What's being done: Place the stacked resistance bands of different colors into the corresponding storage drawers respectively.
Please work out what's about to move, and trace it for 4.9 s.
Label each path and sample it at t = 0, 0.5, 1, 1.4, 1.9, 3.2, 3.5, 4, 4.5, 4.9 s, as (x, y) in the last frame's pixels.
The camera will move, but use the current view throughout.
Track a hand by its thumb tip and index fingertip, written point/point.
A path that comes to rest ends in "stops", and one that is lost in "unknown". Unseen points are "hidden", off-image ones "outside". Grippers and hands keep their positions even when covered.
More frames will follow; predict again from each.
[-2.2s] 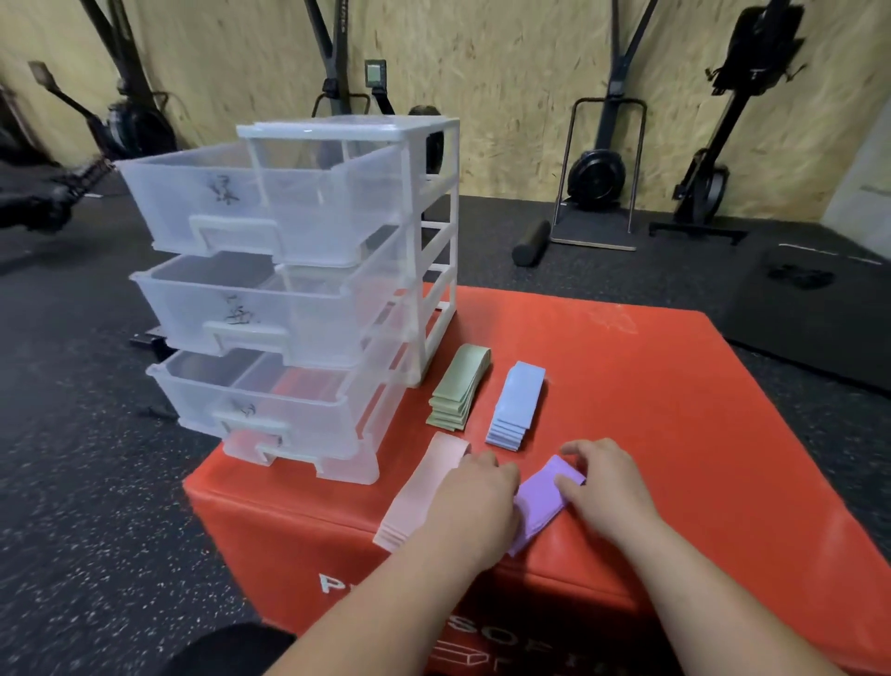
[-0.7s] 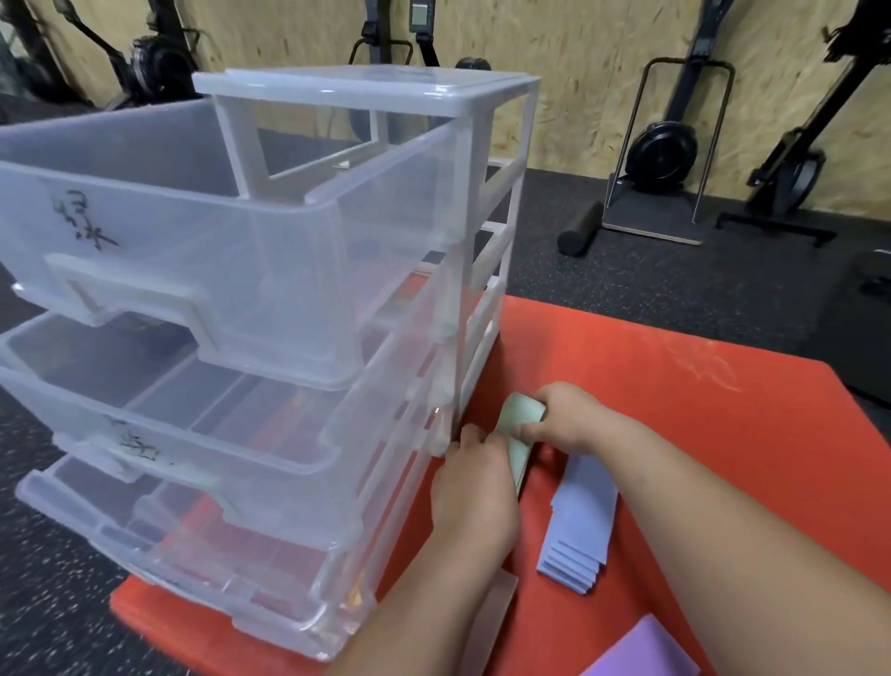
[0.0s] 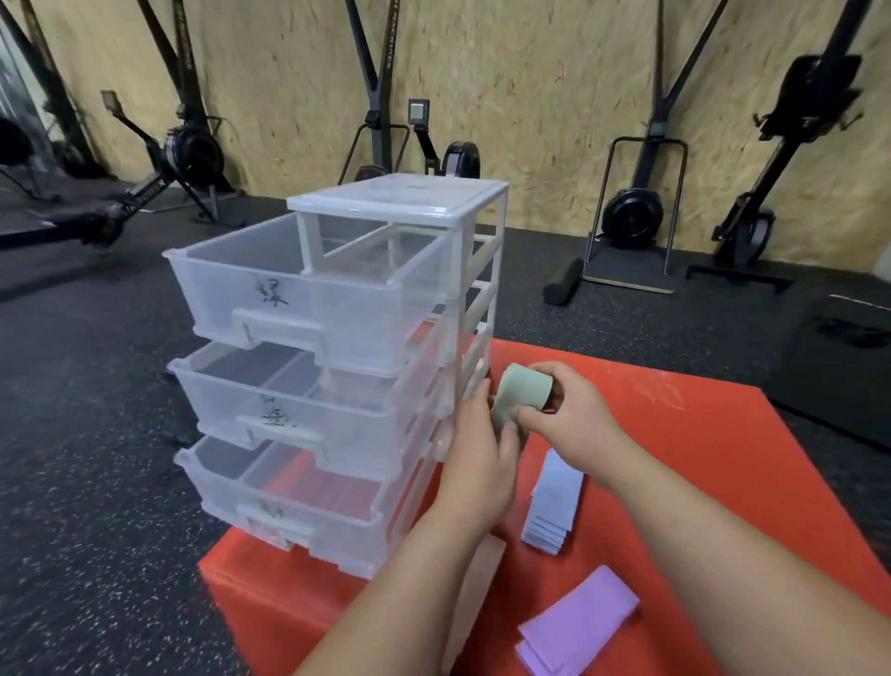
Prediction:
green resistance band stack: (517, 400) (569, 406) (493, 352) (396, 228) (319, 243) (370, 270) (360, 268) stops
clear drawer labeled 绿 (green): (313, 290) (313, 290) (313, 290) (318, 293) (320, 288) (351, 267) stops
left hand: (511, 417)/(494, 375) (579, 388)/(561, 380) (446, 295)/(438, 311) (297, 313)/(231, 283) (296, 312)/(232, 284) (349, 275)/(298, 255) (490, 362)/(470, 319) (545, 494)/(533, 457) (551, 511)/(550, 476) (548, 514)/(547, 483)
right hand: (518, 418)/(522, 378) (588, 358)/(568, 333) (483, 305)/(451, 303) (348, 185)/(369, 207) (275, 221)/(298, 231) (496, 245)/(480, 243) (575, 379)/(559, 372) (589, 476)/(584, 455) (561, 485)/(574, 462) (562, 484)/(569, 453)

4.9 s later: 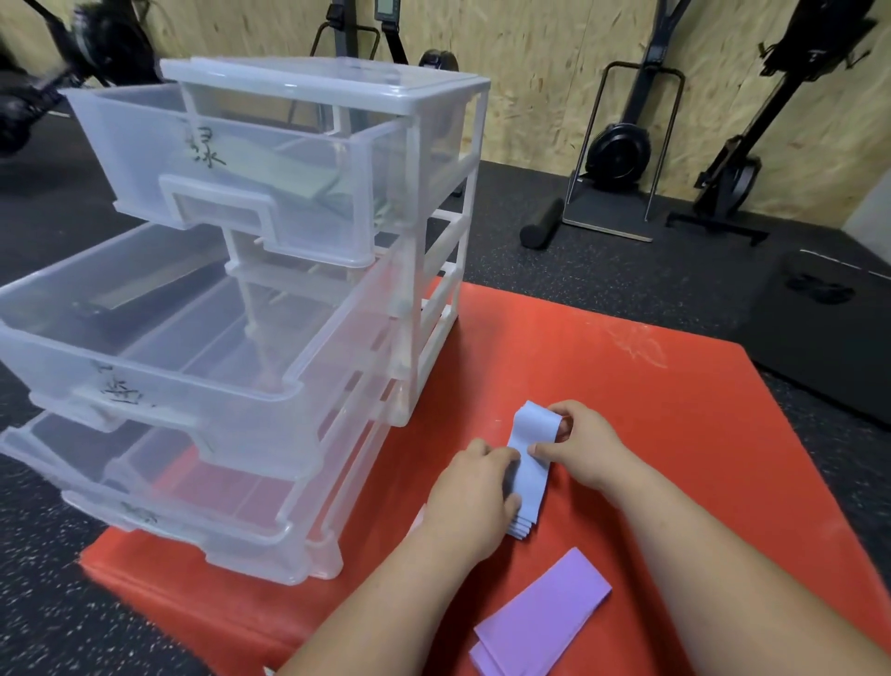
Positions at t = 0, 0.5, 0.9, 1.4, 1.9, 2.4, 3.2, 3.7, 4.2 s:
blue resistance band stack: (530, 467) (558, 409) (559, 367) (311, 257) (208, 301) (224, 329) (289, 314) (294, 306) (294, 306)
pink resistance band stack: (418, 520) (418, 520) (418, 520) (418, 520) (418, 520) (418, 520) (418, 520) (418, 520) (428, 552)
clear drawer labeled 蓝 (blue): (188, 355) (188, 355) (188, 355) (173, 371) (195, 361) (202, 360) (250, 296) stops
left hand: (515, 490)/(516, 454) (549, 415)/(538, 384) (566, 344)/(535, 317) (140, 407)/(43, 343) (157, 417)/(29, 356) (176, 412)/(36, 356) (267, 366)/(188, 306) (418, 585)/(434, 538) (403, 603)/(397, 541)
right hand: (532, 453)/(543, 419) (571, 391)/(568, 351) (584, 337)/(536, 317) (240, 201)/(209, 199) (115, 287)/(131, 288) (203, 326)/(220, 332) (447, 322)/(415, 304) (514, 565)/(503, 539) (434, 555)/(458, 525)

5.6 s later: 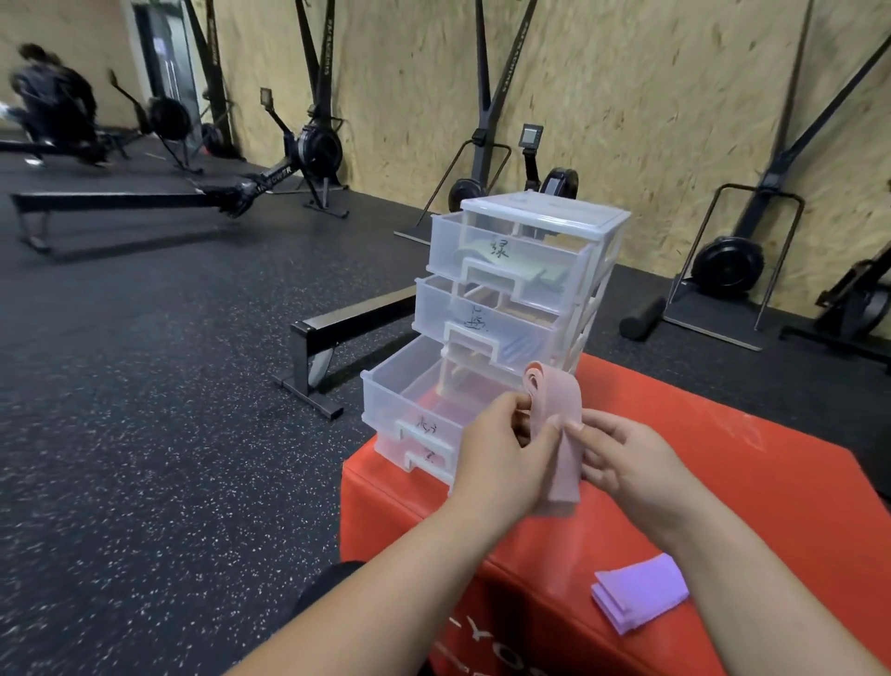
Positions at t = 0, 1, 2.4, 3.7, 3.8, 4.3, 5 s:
pink resistance band stack: (555, 436) (433, 408) (485, 387) stops
purple resistance band stack: (640, 591) (640, 591) (640, 591) (605, 524) (578, 528) (503, 457) (444, 457)
clear drawer labeled 粉 (pink): (434, 401) (436, 416) (475, 381) stops
clear drawer with small mark: (420, 457) (420, 457) (420, 457) (420, 457) (420, 457) (432, 440) (441, 452)
left hand: (554, 420)/(542, 411) (466, 451)/(393, 405) (603, 525)/(594, 482) (607, 518)/(592, 524) (578, 502)/(564, 513) (449, 462)/(430, 445) (457, 474)/(398, 431)
right hand: (567, 428)/(547, 420) (448, 407)/(448, 395) (660, 525)/(645, 506) (628, 513)/(622, 489) (594, 511)/(589, 493) (495, 433)/(490, 435) (451, 443)/(446, 448)

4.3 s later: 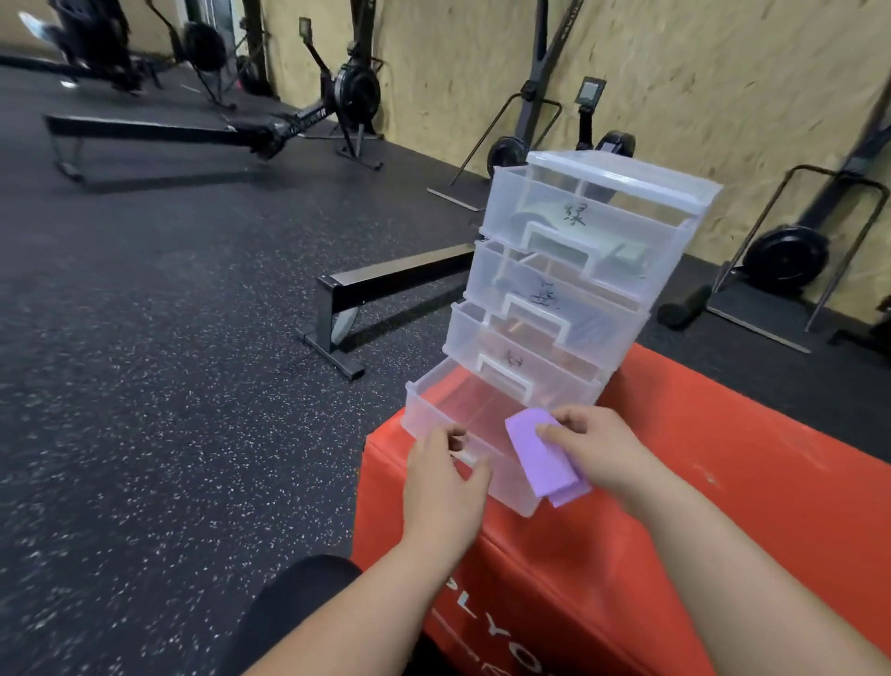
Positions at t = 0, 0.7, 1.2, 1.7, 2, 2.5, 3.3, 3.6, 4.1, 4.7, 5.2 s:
blue resistance band stack: (564, 309) (564, 309) (564, 309) (564, 309) (564, 309) (564, 309) (564, 309) (564, 309) (564, 309) (568, 287) (572, 284)
purple resistance band stack: (546, 454) (472, 439) (470, 436) (483, 446) stops
clear drawer labeled 蓝 (blue): (553, 302) (553, 302) (553, 302) (553, 302) (553, 302) (553, 302) (553, 302) (553, 302) (553, 302) (566, 289) (570, 284)
left hand: (488, 456)/(467, 433) (492, 467)/(430, 411) (487, 472)/(425, 416) (482, 474)/(427, 395) (499, 418)/(443, 327) (541, 241)/(500, 185) (552, 215)/(538, 188) (546, 205)/(513, 165) (491, 289)/(470, 244) (523, 268)/(518, 256) (534, 259)/(520, 253)
right hand: (544, 429)/(537, 431) (485, 429)/(478, 434) (487, 425)/(481, 415) (544, 460)/(547, 426) (601, 440)/(613, 391) (617, 263)/(714, 217) (636, 245)/(683, 237) (640, 240)/(696, 233) (595, 344)/(670, 313) (609, 320)/(646, 303) (610, 317)/(647, 301)

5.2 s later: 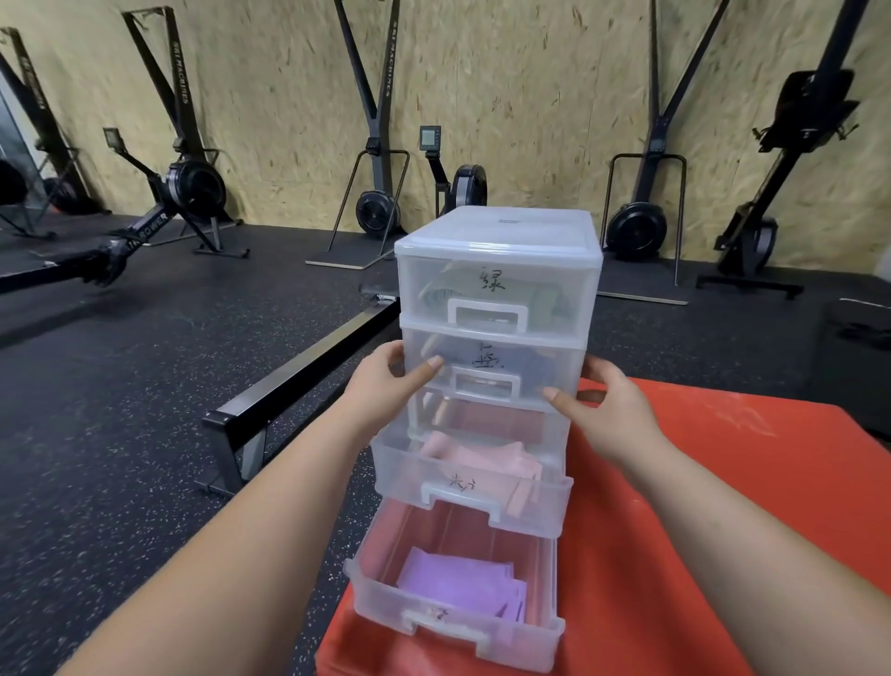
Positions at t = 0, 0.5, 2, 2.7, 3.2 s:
purple resistance band stack: (462, 584) (462, 584) (462, 584) (467, 561) (478, 499)
clear drawer labeled 粉 (pink): (471, 474) (471, 470) (485, 425) stops
clear drawer with small mark: (457, 580) (457, 580) (457, 580) (460, 551) (475, 499)
left hand: (442, 356)/(424, 346) (393, 483)/(364, 433) (417, 464)/(393, 427) (386, 571)/(370, 532) (417, 494)/(391, 450)
right hand: (546, 391)/(574, 357) (555, 529)/(588, 442) (542, 511)/(570, 449) (525, 614)/(560, 507) (532, 523)/(574, 459)

